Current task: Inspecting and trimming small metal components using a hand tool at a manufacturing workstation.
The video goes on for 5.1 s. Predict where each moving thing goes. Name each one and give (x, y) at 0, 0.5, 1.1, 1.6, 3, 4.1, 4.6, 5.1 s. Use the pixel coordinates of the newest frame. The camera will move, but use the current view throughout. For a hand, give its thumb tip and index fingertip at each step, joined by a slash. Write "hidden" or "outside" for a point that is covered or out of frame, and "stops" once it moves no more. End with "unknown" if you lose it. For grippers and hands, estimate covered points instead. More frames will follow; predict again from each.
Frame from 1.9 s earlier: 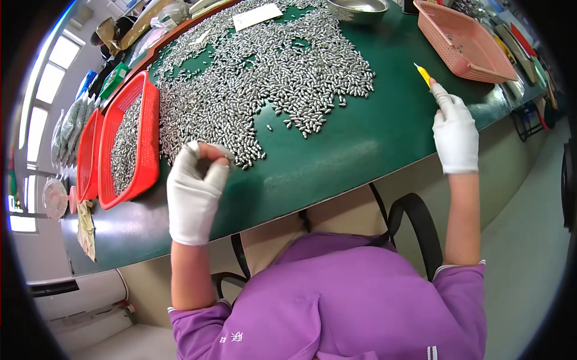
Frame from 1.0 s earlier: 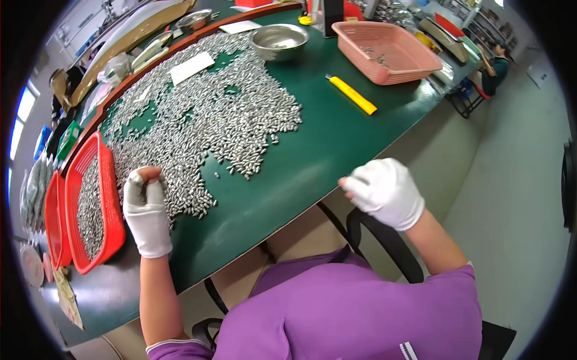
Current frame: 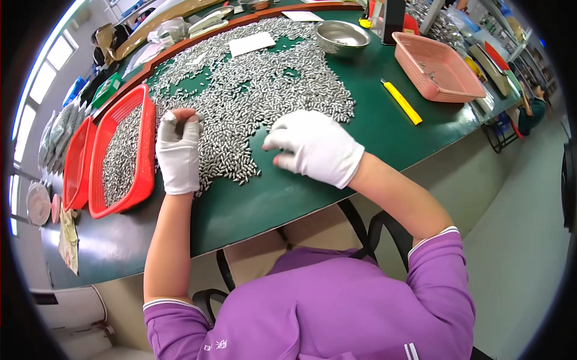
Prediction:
left hand: (193, 118)/(191, 112) (199, 124)/(199, 118) (212, 141)/(219, 130) (244, 155)/(250, 158) (242, 154)/(248, 150) (250, 155)/(259, 161) (260, 158)/(267, 159) (255, 156)/(262, 161)
right hand: (278, 164)/(273, 148) (240, 158)/(239, 150) (274, 145)/(273, 136) (270, 142)/(270, 136) (275, 150)/(274, 143) (273, 138)/(274, 131) (264, 159)/(263, 147) (262, 158)/(259, 148)

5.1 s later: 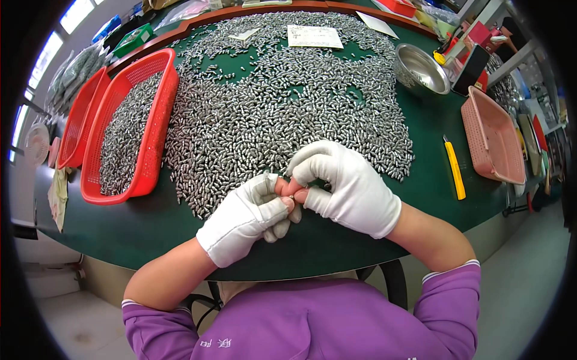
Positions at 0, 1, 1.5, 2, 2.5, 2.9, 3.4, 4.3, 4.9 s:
left hand: (290, 196)/(294, 199) (287, 194)/(293, 193) (287, 192)/(291, 194) (272, 187)/(280, 182) (291, 195)/(296, 194) (290, 192)/(295, 196) (261, 174)/(271, 173) (285, 191)/(291, 192) (268, 183)/(274, 176)
right hand: (297, 199)/(297, 188) (299, 200)/(300, 186) (299, 192)/(304, 183) (308, 178)/(311, 171) (297, 196)/(296, 183) (297, 193)/(298, 183) (306, 184)/(310, 180) (304, 178)/(301, 169) (304, 184)/(305, 175)

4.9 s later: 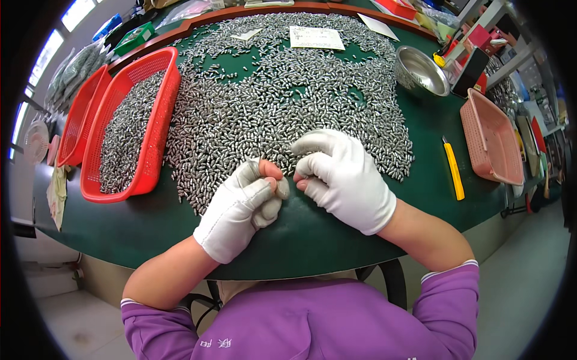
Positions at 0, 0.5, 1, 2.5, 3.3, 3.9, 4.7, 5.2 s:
left hand: (271, 182)/(277, 175) (291, 191)/(288, 188) (269, 178)/(279, 168) (276, 181)/(291, 179) (273, 179)/(281, 179) (290, 188)/(293, 192) (274, 178)/(289, 177) (283, 183)/(287, 185)
right hand: (306, 184)/(307, 174) (299, 193)/(294, 180) (309, 172)/(306, 161) (312, 169)/(311, 159) (305, 182)/(305, 168) (298, 193)/(300, 177) (313, 172)/(316, 163) (311, 176)/(314, 167)

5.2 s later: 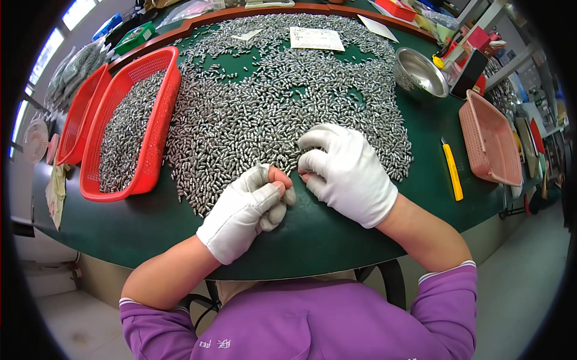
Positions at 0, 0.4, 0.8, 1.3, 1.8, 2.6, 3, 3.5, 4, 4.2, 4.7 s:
left hand: (283, 183)/(287, 185) (283, 184)/(287, 187) (290, 189)/(292, 194) (282, 181)/(292, 190) (284, 183)/(286, 182) (285, 187)/(293, 191) (288, 190)/(290, 189) (286, 190)/(286, 184) (293, 190)/(294, 189) (286, 184)/(289, 189) (278, 181)/(282, 181)
right hand: (310, 176)/(313, 167) (307, 181)/(309, 171) (298, 190)/(301, 177) (312, 167)/(312, 157) (317, 175)/(317, 166) (309, 174)/(309, 164) (314, 164)/(316, 155) (314, 177)/(320, 168) (298, 197)/(298, 183) (305, 181)/(303, 170) (309, 172)/(304, 161)

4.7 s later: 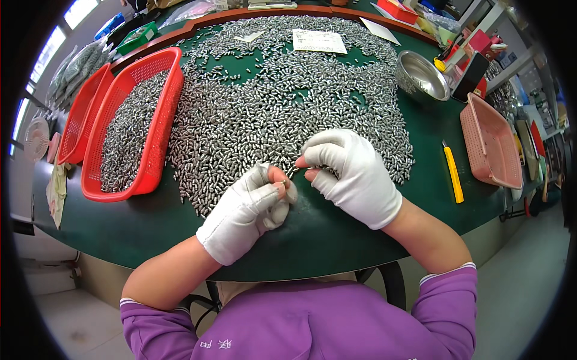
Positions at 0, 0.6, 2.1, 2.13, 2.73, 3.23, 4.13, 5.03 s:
left hand: (281, 182)/(285, 183) (261, 171)/(269, 170) (279, 182)/(282, 176) (279, 182)/(282, 176) (295, 194)/(297, 195) (286, 185)/(293, 196) (282, 182)/(284, 181) (286, 184)/(290, 188)
right hand: (312, 174)/(307, 164) (306, 185)/(303, 174) (314, 178)/(311, 168) (313, 178)/(312, 169) (302, 197)/(306, 180) (310, 175)/(308, 163) (306, 185)/(309, 173) (320, 162)/(319, 154)

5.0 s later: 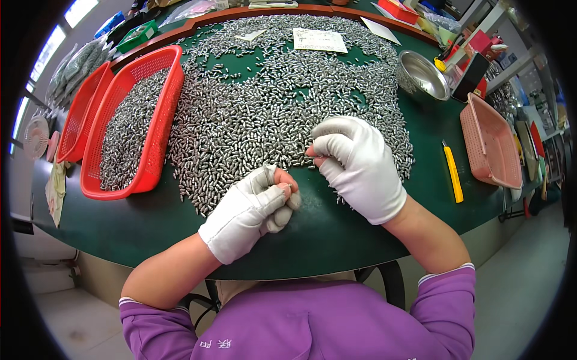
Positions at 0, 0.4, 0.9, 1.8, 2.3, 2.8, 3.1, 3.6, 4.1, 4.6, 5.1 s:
left hand: (286, 182)/(291, 186) (284, 179)/(284, 179) (294, 189)/(298, 184) (285, 179)/(292, 183) (286, 178)/(292, 186) (293, 189)/(295, 197) (293, 190)/(293, 199) (291, 183)/(292, 195) (293, 192)/(293, 199) (291, 192)/(291, 198) (287, 179)/(290, 194)
right hand: (320, 161)/(320, 153) (316, 172)/(320, 164) (300, 191)/(303, 180) (305, 188)/(304, 177) (306, 186)/(306, 174) (303, 193)/(306, 184) (306, 177)/(310, 175) (306, 190)/(306, 183) (310, 193)/(314, 188) (309, 175)/(308, 171) (312, 180)/(308, 162)

